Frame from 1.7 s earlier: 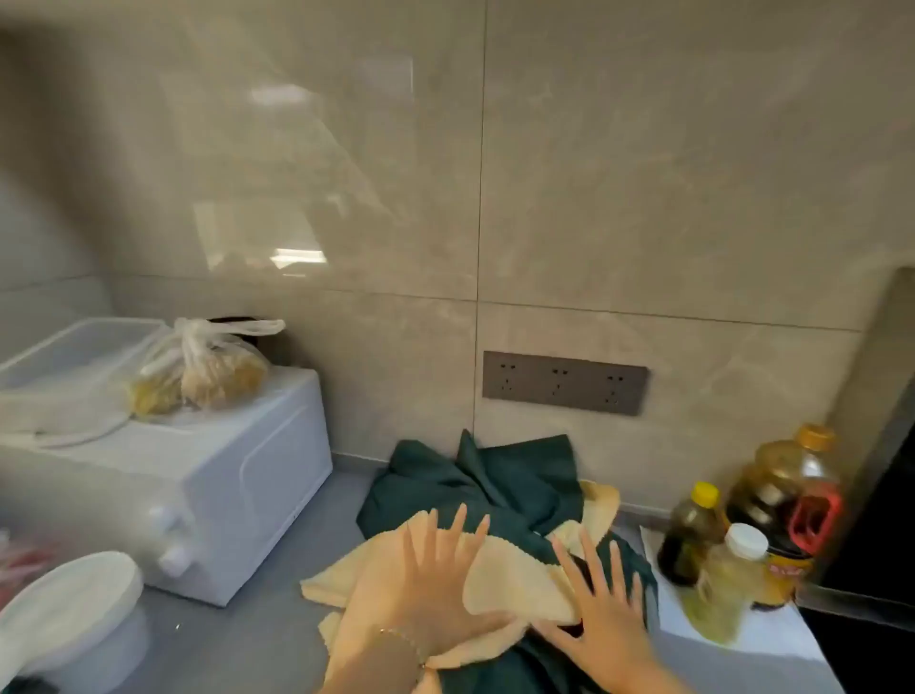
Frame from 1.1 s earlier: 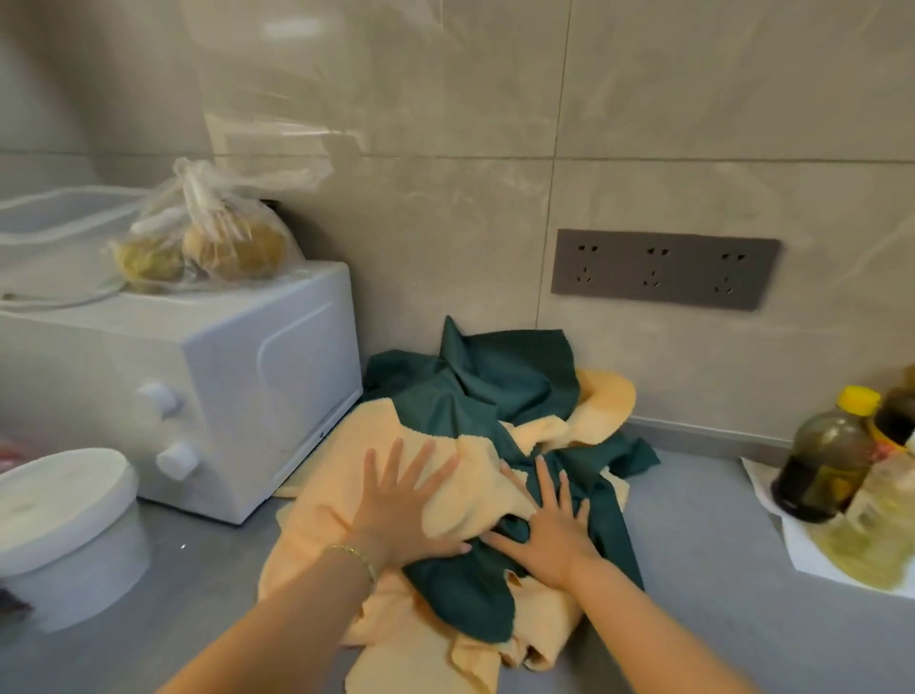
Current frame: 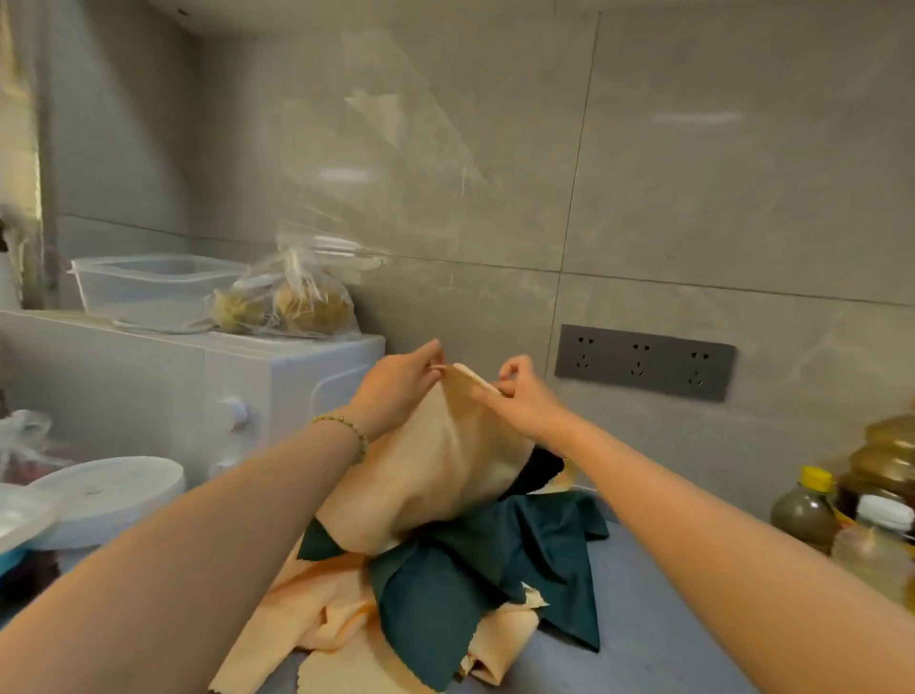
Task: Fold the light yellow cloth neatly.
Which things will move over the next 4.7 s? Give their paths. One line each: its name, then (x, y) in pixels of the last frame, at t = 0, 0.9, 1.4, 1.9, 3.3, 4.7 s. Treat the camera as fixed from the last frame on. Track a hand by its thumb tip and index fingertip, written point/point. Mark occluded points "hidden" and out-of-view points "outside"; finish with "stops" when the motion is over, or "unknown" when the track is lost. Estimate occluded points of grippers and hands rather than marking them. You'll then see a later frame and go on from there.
light yellow cloth: (429, 461) (650, 602) outside outside outside outside
left hand: (440, 368)/(437, 369) (711, 518)/(683, 476) outside/(700, 634) (565, 598)/(534, 520) outside outside
right hand: (468, 390)/(490, 382) outside outside (812, 662)/(802, 636) outside outside

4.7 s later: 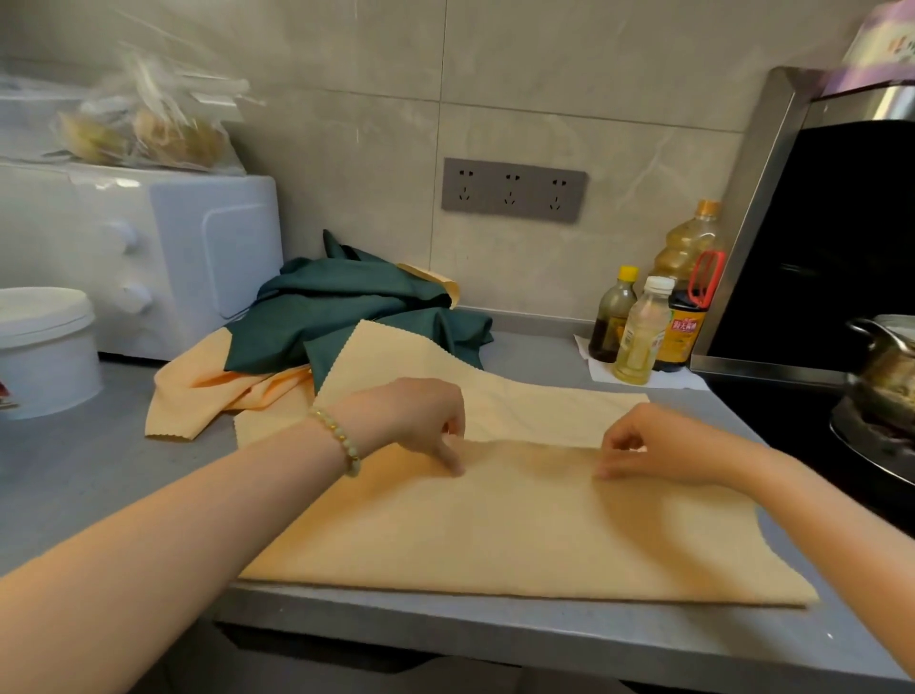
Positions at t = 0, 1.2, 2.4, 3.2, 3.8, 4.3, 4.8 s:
light yellow cloth: (508, 479) (498, 474) (506, 472) (495, 474) (524, 471) (533, 475) (523, 470)
left hand: (468, 464)/(453, 442) (525, 473)/(500, 428) (537, 479)/(536, 461) (575, 532)/(538, 460) (567, 505)/(556, 456) (477, 473)/(477, 436) (462, 463)/(452, 428)
right hand: (591, 472)/(601, 480) (591, 460)/(598, 466) (547, 467)/(536, 445) (681, 524)/(687, 484) (567, 466)/(561, 441) (563, 478)/(558, 445) (567, 452)/(566, 459)

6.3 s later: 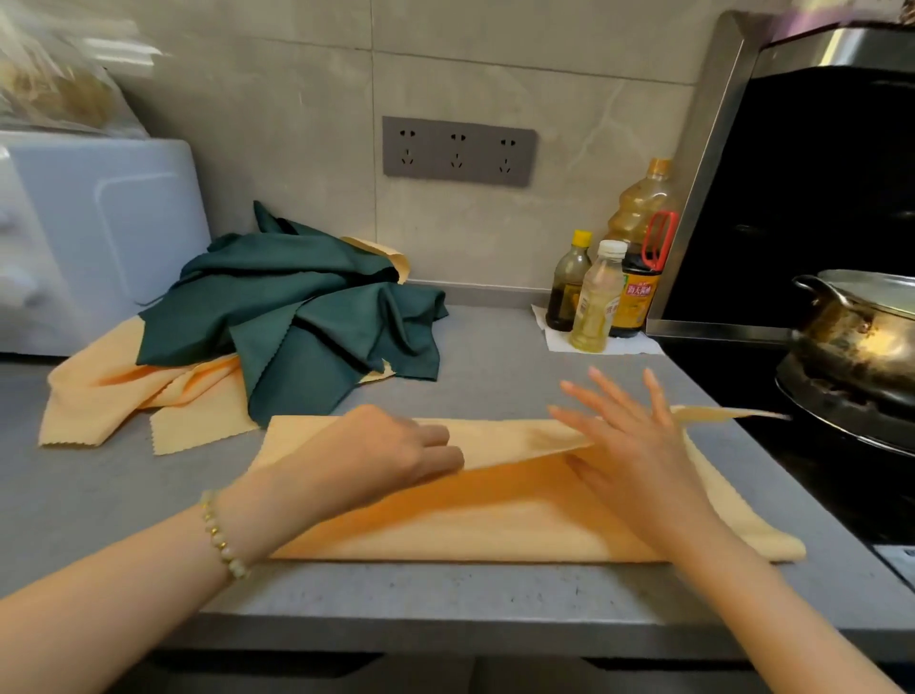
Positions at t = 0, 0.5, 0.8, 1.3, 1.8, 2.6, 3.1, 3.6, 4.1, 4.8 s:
light yellow cloth: (500, 484) (488, 501) (493, 496) (497, 498) (498, 494) (516, 502) (504, 499) (483, 498) (462, 482) (511, 471)
left hand: (420, 463)/(435, 463) (486, 588)/(493, 538) (496, 552)/(503, 536) (517, 491)/(523, 474) (475, 460)/(462, 418) (384, 451)/(384, 411) (484, 456)/(483, 421) (499, 476)/(481, 424) (489, 455)/(471, 418) (456, 452)/(451, 421)
right hand: (571, 465)/(550, 407) (594, 531)/(569, 528) (605, 528)/(576, 522) (559, 569)/(545, 572) (507, 440)/(494, 415) (477, 464)/(478, 425) (482, 460)/(482, 423) (622, 460)/(628, 426) (615, 448)/(609, 411) (589, 454)/(563, 424)

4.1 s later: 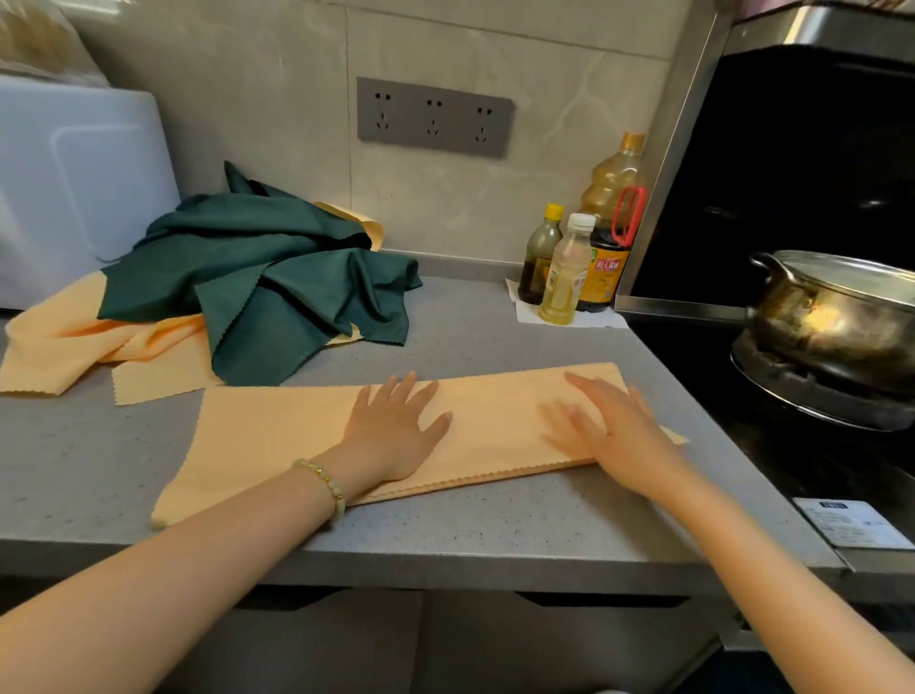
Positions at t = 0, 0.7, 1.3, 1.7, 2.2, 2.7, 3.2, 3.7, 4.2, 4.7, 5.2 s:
light yellow cloth: (422, 436) (469, 428) (462, 439) (463, 434) (456, 416) (464, 380) (461, 386) (460, 385) (459, 405) stops
left hand: (449, 412)/(435, 378) (416, 408)/(415, 381) (415, 481)/(439, 437) (409, 490)/(435, 443) (372, 530)/(417, 449) (404, 403)/(379, 429) (403, 401)/(377, 388) (477, 428)/(458, 374) (481, 479)/(452, 391) (425, 485)/(409, 383) (416, 504)/(428, 411)
right hand: (565, 405)/(564, 373) (544, 414)/(522, 386) (540, 495)/(515, 489) (567, 533)/(516, 486) (522, 477)/(516, 485) (521, 384)/(531, 414) (526, 401)/(533, 406) (478, 392)/(472, 353) (485, 429)/(485, 390) (515, 423)/(501, 398) (510, 508)/(501, 424)

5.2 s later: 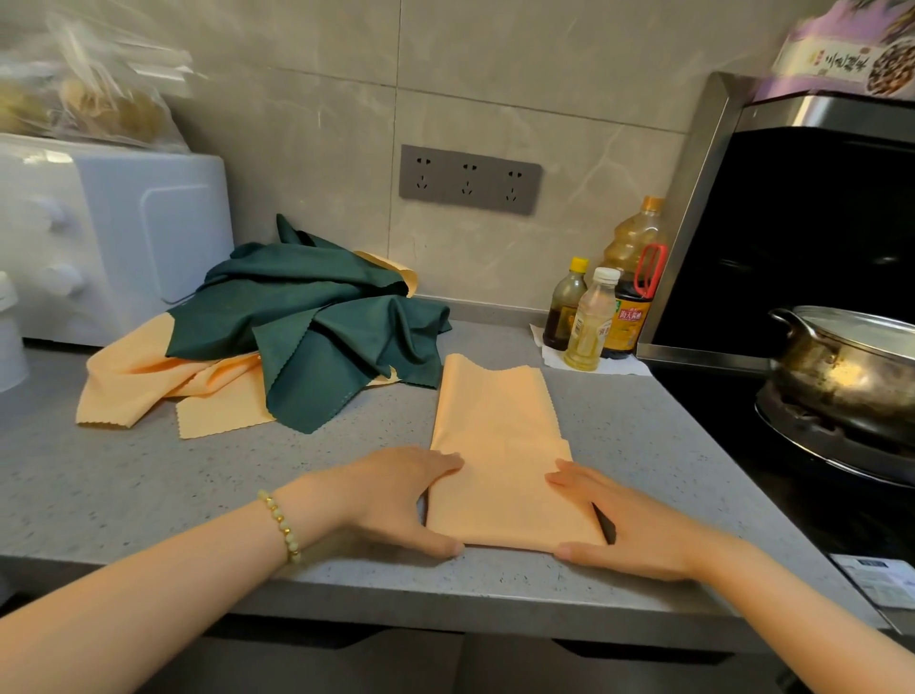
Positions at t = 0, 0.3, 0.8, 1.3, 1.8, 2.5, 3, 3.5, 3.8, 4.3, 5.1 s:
light yellow cloth: (503, 455) (505, 449) (505, 478) (504, 414) (495, 407) (498, 411) (500, 414) (496, 421) (493, 450) (500, 468) (498, 463)
left hand: (461, 546)/(468, 454) (438, 495)/(470, 456) (439, 518)/(473, 470) (445, 411)/(433, 431) (437, 409)/(434, 426) (431, 407)/(422, 422) (443, 380)/(439, 368) (491, 391)/(487, 371) (489, 417)/(483, 389) (485, 430)/(479, 397) (482, 432)/(478, 401)
right hand: (552, 553)/(538, 469) (565, 514)/(544, 460) (554, 519)/(530, 493) (540, 410)/(561, 443) (546, 409)/(556, 420) (544, 425)/(569, 420) (547, 390)/(565, 377) (502, 392)/(501, 375) (497, 418)/(498, 394) (529, 411)/(534, 421) (527, 399)/(527, 384)

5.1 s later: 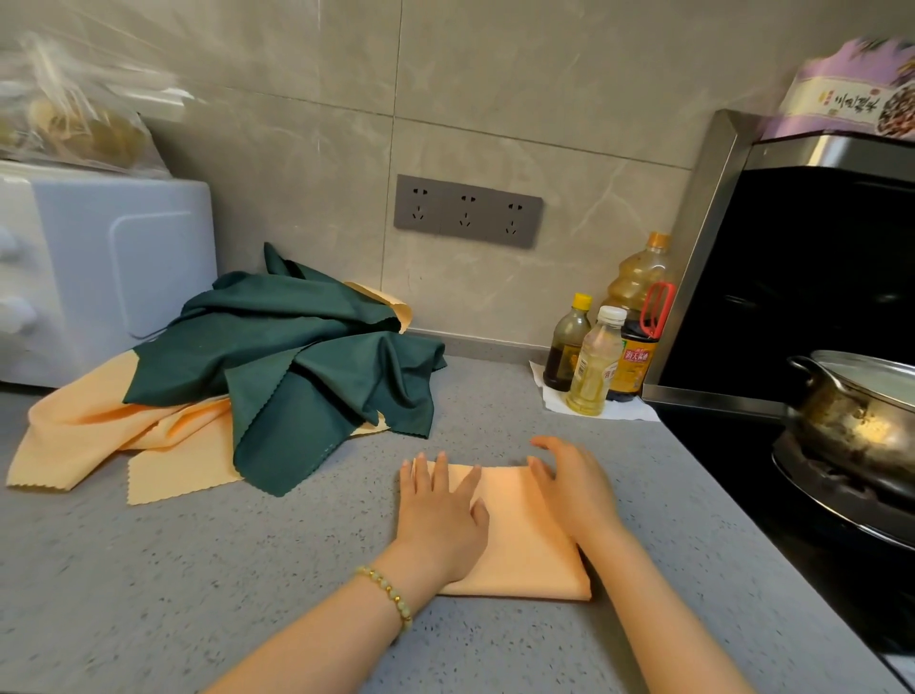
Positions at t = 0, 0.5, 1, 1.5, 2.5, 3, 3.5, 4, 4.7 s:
light yellow cloth: (496, 528) (493, 529) (487, 532) (491, 535) (497, 507) (492, 506) (488, 510) (494, 478) (507, 414)
left hand: (478, 492)/(474, 453) (486, 516)/(453, 453) (436, 544)/(450, 511) (417, 586)/(452, 529) (470, 488)/(477, 458) (469, 491)/(468, 454) (459, 493)/(463, 459) (451, 481)/(445, 449) (498, 444)/(500, 423)
right hand: (529, 454)/(528, 435) (530, 504)/(532, 466) (530, 515)/(507, 511) (554, 597)/(529, 539) (546, 511)/(567, 504) (481, 491)/(483, 458) (523, 498)/(525, 467) (490, 502)/(479, 484) (529, 439)/(522, 424)

